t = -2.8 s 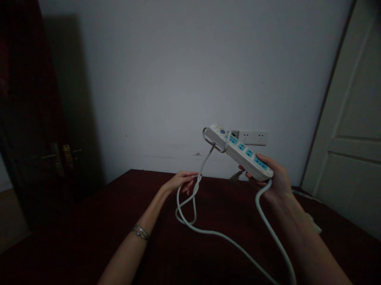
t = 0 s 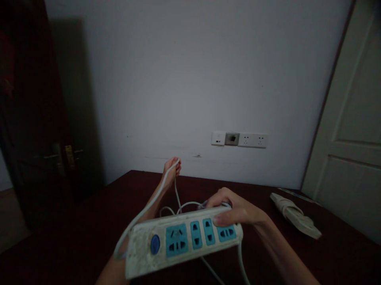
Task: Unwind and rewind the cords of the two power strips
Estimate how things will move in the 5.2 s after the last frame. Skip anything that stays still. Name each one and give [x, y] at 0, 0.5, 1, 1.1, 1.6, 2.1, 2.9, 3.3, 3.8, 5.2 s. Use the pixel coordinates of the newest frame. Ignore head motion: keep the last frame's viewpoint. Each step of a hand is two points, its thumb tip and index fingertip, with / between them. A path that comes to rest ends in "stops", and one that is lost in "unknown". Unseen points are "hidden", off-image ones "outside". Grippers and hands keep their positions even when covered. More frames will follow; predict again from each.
white power strip with blue sockets and cord: [188, 239] [198, 175] [203, 187] [204, 188] [204, 188] [204, 182] [206, 173] [215, 175] [230, 164] [216, 182]
right hand: [214, 223]/[211, 224] [217, 182]/[214, 188] [222, 188]/[219, 192] [223, 187]/[220, 193] [223, 185]/[219, 193] [222, 180]/[218, 187] [223, 174]/[224, 182] [230, 174]/[233, 184] [245, 165]/[240, 168] [229, 181]/[223, 187]

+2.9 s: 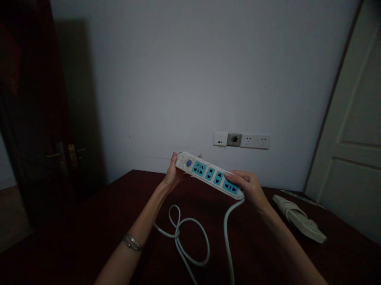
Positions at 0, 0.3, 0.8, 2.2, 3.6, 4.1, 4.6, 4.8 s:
white power strip with blue sockets and cord: [209, 174] [217, 176] [232, 165] [218, 184] [227, 206] [220, 178] [218, 181] [224, 183]
left hand: [177, 152]/[192, 162] [177, 160]/[183, 154] [178, 163]/[179, 167] [202, 180]/[204, 181] [207, 186]/[213, 189] [213, 192]/[214, 178] [211, 194]/[210, 169] [210, 197]/[210, 164]
right hand: [226, 175]/[226, 184] [233, 175]/[236, 185] [249, 166]/[243, 169] [232, 182]/[225, 188] [241, 197]/[233, 197] [234, 176]/[231, 184] [231, 179]/[231, 186] [238, 179]/[238, 188]

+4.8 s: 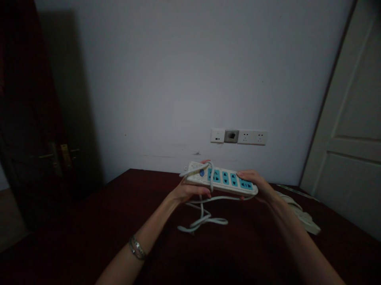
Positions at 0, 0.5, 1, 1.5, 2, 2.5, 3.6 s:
white power strip with blue sockets and cord: [222, 180] [222, 184] [224, 190] [221, 194] [217, 198] [211, 195] [208, 176]
left hand: [209, 194]/[208, 161] [187, 186]/[204, 168] [201, 186]/[210, 180] [205, 182]/[200, 184] [198, 181]/[196, 188] [196, 174]/[191, 180] [199, 169]/[200, 184]
right hand: [236, 175]/[237, 184] [235, 178]/[236, 187] [235, 181]/[233, 188] [233, 184]/[228, 190] [230, 188]/[222, 192] [226, 190]/[215, 191] [220, 192]/[222, 180]

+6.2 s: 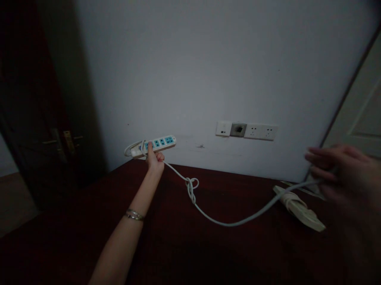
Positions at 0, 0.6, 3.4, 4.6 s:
white power strip with blue sockets and cord: [154, 146] [162, 132] [145, 118] [183, 131]
left hand: [151, 141]/[153, 152] [151, 133]/[157, 144] [141, 112]/[142, 121] [177, 119]/[171, 135]
right hand: [308, 152]/[330, 161] [196, 194]/[195, 182] [303, 277]/[286, 255] [258, 211]/[260, 204]

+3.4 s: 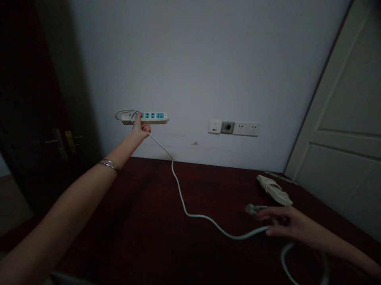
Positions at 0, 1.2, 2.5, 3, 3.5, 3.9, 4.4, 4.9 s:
white power strip with blue sockets and cord: [146, 118] [178, 129] [212, 154] [209, 155] [233, 145] [221, 162] [213, 187] [216, 155]
left hand: [140, 113]/[141, 121] [173, 119]/[169, 132] [196, 152]/[193, 156] [197, 155]/[196, 159] [215, 169]/[216, 170] [206, 168]/[207, 171] [199, 171]/[200, 170] [208, 165]/[208, 176]
right hand: [266, 230]/[257, 219] [242, 194]/[244, 190] [217, 160]/[215, 157] [215, 161]/[214, 156] [235, 149]/[238, 147] [227, 164]/[224, 156] [223, 188]/[209, 177] [223, 160]/[218, 152]

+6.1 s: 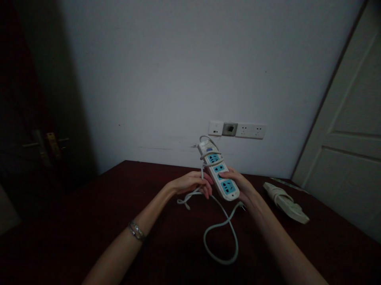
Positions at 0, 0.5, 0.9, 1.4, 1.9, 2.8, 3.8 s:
white power strip with blue sockets and cord: [218, 169] [221, 160] [248, 155] outside [350, 141] [271, 147] [237, 174]
left hand: [209, 184]/[212, 185] [201, 175]/[209, 191] [209, 183]/[205, 188] [200, 180]/[197, 189] [203, 198]/[199, 202] [203, 168]/[209, 173] [194, 182]/[183, 186]
right hand: [218, 175]/[213, 170] [221, 164]/[212, 161] [248, 151]/[238, 148] unknown

